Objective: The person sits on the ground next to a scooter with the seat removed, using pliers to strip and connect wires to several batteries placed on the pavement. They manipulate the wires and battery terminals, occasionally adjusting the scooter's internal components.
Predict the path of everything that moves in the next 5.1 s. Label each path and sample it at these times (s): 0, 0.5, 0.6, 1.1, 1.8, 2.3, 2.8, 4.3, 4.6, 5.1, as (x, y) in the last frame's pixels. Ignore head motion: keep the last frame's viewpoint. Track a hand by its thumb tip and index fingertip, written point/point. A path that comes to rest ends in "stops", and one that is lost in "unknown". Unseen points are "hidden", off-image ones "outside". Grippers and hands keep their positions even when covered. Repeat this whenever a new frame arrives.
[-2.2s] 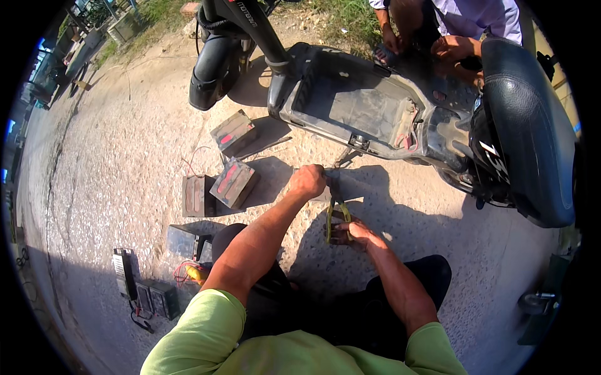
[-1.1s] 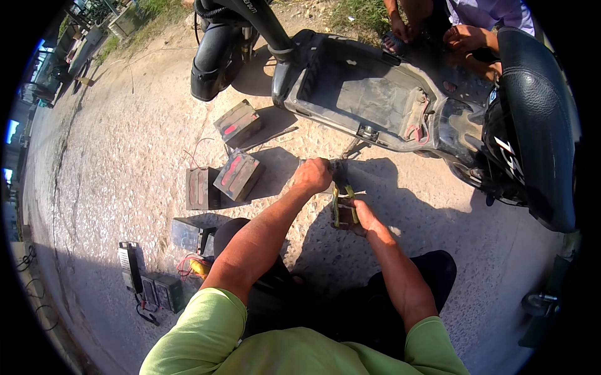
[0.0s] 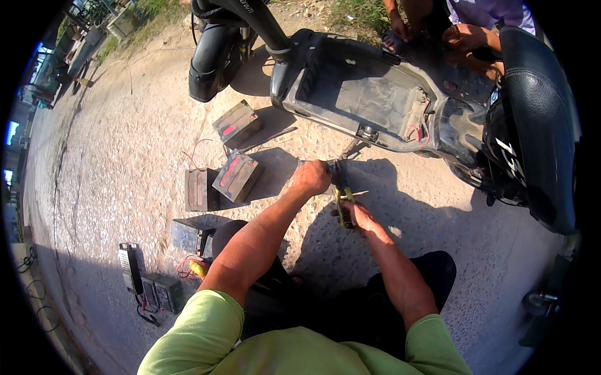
yellow-handled pliers: (343, 195) (342, 195) (343, 195) (342, 194) (343, 195) (343, 194) (343, 197) (332, 256) stops
short red wire: hidden hidden hidden hidden hidden hidden hidden (400, 184) (420, 177) (401, 198)
left hand: (327, 174)/(324, 173) (327, 175)/(324, 173) (327, 175)/(324, 172) (322, 169)/(318, 172) (321, 170)/(318, 171) (322, 171)/(320, 171) (320, 169)/(319, 168) (371, 197)/(369, 199) (345, 181)/(344, 178) (235, 145)/(227, 140)
right hand: (342, 201)/(336, 206) (344, 198)/(335, 205) (345, 198)/(336, 205) (345, 199)/(336, 204) (348, 194)/(336, 204) (355, 191)/(337, 199) (353, 191)/(341, 203) (419, 170)/(414, 166) (445, 169)/(437, 165) (403, 181)/(398, 181)

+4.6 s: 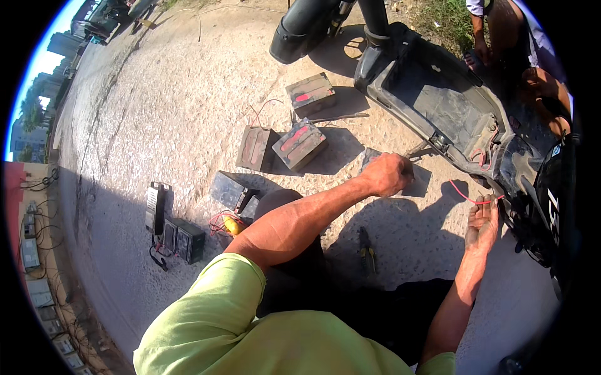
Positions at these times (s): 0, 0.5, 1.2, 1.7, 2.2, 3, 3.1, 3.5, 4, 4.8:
short red wire: (470, 199) (448, 213) (420, 235) (413, 219) (406, 205) (406, 205) (406, 205) (406, 205) (409, 208) (417, 216)
dusty battery with red leads: (256, 148) (256, 148) (254, 152) (280, 166) (330, 191) stops
left hand: (407, 180)/(405, 177) (308, 115)/(299, 107) (260, 159)/(236, 139) (277, 194)/(272, 149) (314, 205)/(331, 176) (335, 163)/(334, 169) (331, 162)/(332, 169) (327, 160)/(329, 164) (319, 155)/(322, 157) (308, 164)/(309, 165)
right hand: (494, 199)/(488, 193) (456, 198)/(450, 197) (427, 218)/(424, 218) (406, 222)/(409, 218) (372, 265)/(383, 259) (372, 260)/(378, 255) (374, 259)/(380, 254) (388, 242)/(394, 238) (414, 225)/(419, 224) (438, 227)/(439, 231)

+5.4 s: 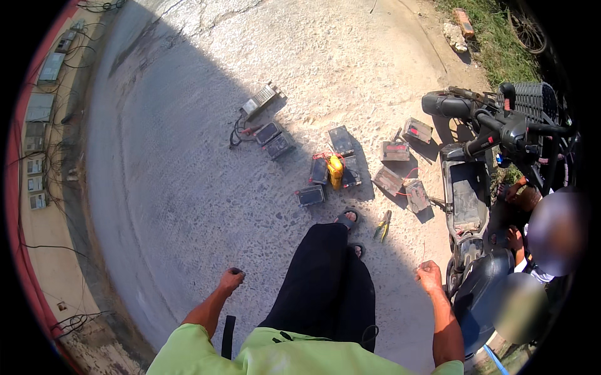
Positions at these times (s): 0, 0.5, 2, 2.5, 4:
short red wire: (423, 257) (404, 229) outside hidden hidden
left hand: (246, 273)/(245, 275) (223, 298)/(224, 299) (191, 44)/(192, 48) outside outside
right hand: (419, 268)/(421, 268) (405, 241)/(405, 239) outside outside outside

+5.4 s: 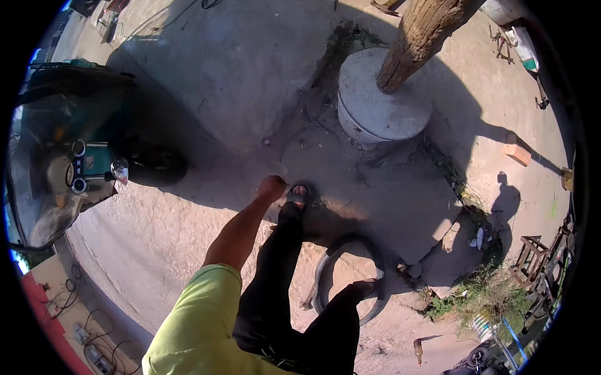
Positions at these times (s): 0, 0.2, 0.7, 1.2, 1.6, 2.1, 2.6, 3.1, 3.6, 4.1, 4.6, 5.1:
short red wire: hidden hidden hidden (335, 372) (280, 361) hidden hidden hidden hidden outside hidden hidden
long blue wire: (319, 124) (319, 124) (322, 144) (477, 281) hidden hidden hidden hidden outside outside outside outside
left hand: (281, 183)/(279, 184) (282, 150)/(276, 150) (298, 174)/(299, 175) (387, 297)/(389, 297) (441, 304)/(438, 306) (439, 353)/(437, 351) (445, 370)/(443, 367) outside/(430, 374) outside outside outside outside
right hand: outside outside outside outside (269, 361)/(266, 360) (290, 360)/(290, 358) outside outside outside outside outside outside

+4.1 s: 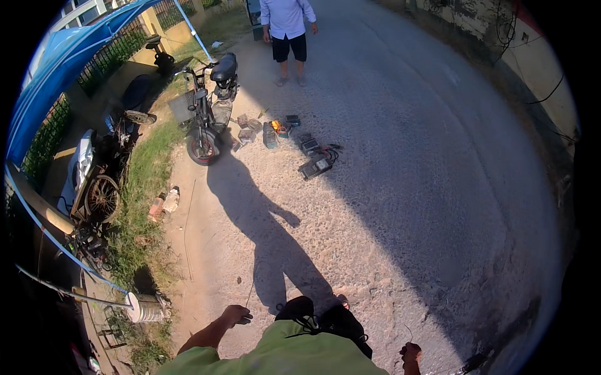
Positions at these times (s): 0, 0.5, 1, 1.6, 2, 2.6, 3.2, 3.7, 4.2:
short red wire: (409, 334) hidden hidden hidden hidden (332, 49) (290, 62) (256, 75) (270, 105)
long blue wire: (254, 274) (261, 202) (269, 139) hidden hidden hidden hidden hidden (259, 104)
left hand: (247, 310)/(249, 312) (289, 235)/(288, 241) (310, 157)/(310, 164) (319, 144)/(321, 147) (304, 75)/(304, 77) (298, 79)/(298, 82) (274, 72)/(274, 74) (264, 79)/(264, 82) (258, 100)/(259, 102)
right hand: (408, 345)/(405, 347) (436, 255)/(434, 261) (438, 205)/(438, 210) (409, 102)/(409, 105) (411, 105)/(412, 107) (335, 47)/(335, 48) (282, 47)/(284, 48) (257, 70)/(258, 70) (266, 99)/(265, 100)

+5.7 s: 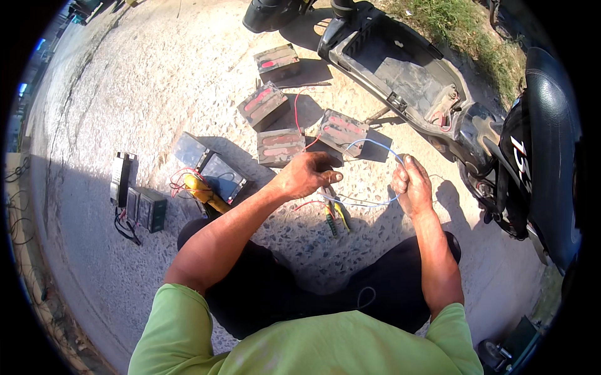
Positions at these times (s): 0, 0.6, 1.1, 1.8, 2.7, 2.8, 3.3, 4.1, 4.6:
long blue wire: (398, 169) (379, 174) (362, 163) (388, 130) (429, 122) (417, 113) (414, 113) (423, 110) (417, 176)
left hand: (340, 176)/(336, 167) (323, 137)/(329, 146) (310, 118)/(309, 136) (285, 108)/(288, 119) (373, 164)/(369, 182) (381, 174)/(372, 192) (376, 193)/(368, 204) (367, 187)/(359, 186) (315, 188)/(308, 186)
right hand: (407, 158)/(401, 159) (385, 173)/(380, 175) (377, 178)/(372, 182) (422, 153)/(415, 154) (444, 154)/(440, 153) (438, 152)/(435, 153) (436, 148)/(432, 148) (438, 144)/(435, 148) (450, 141)/(444, 142)

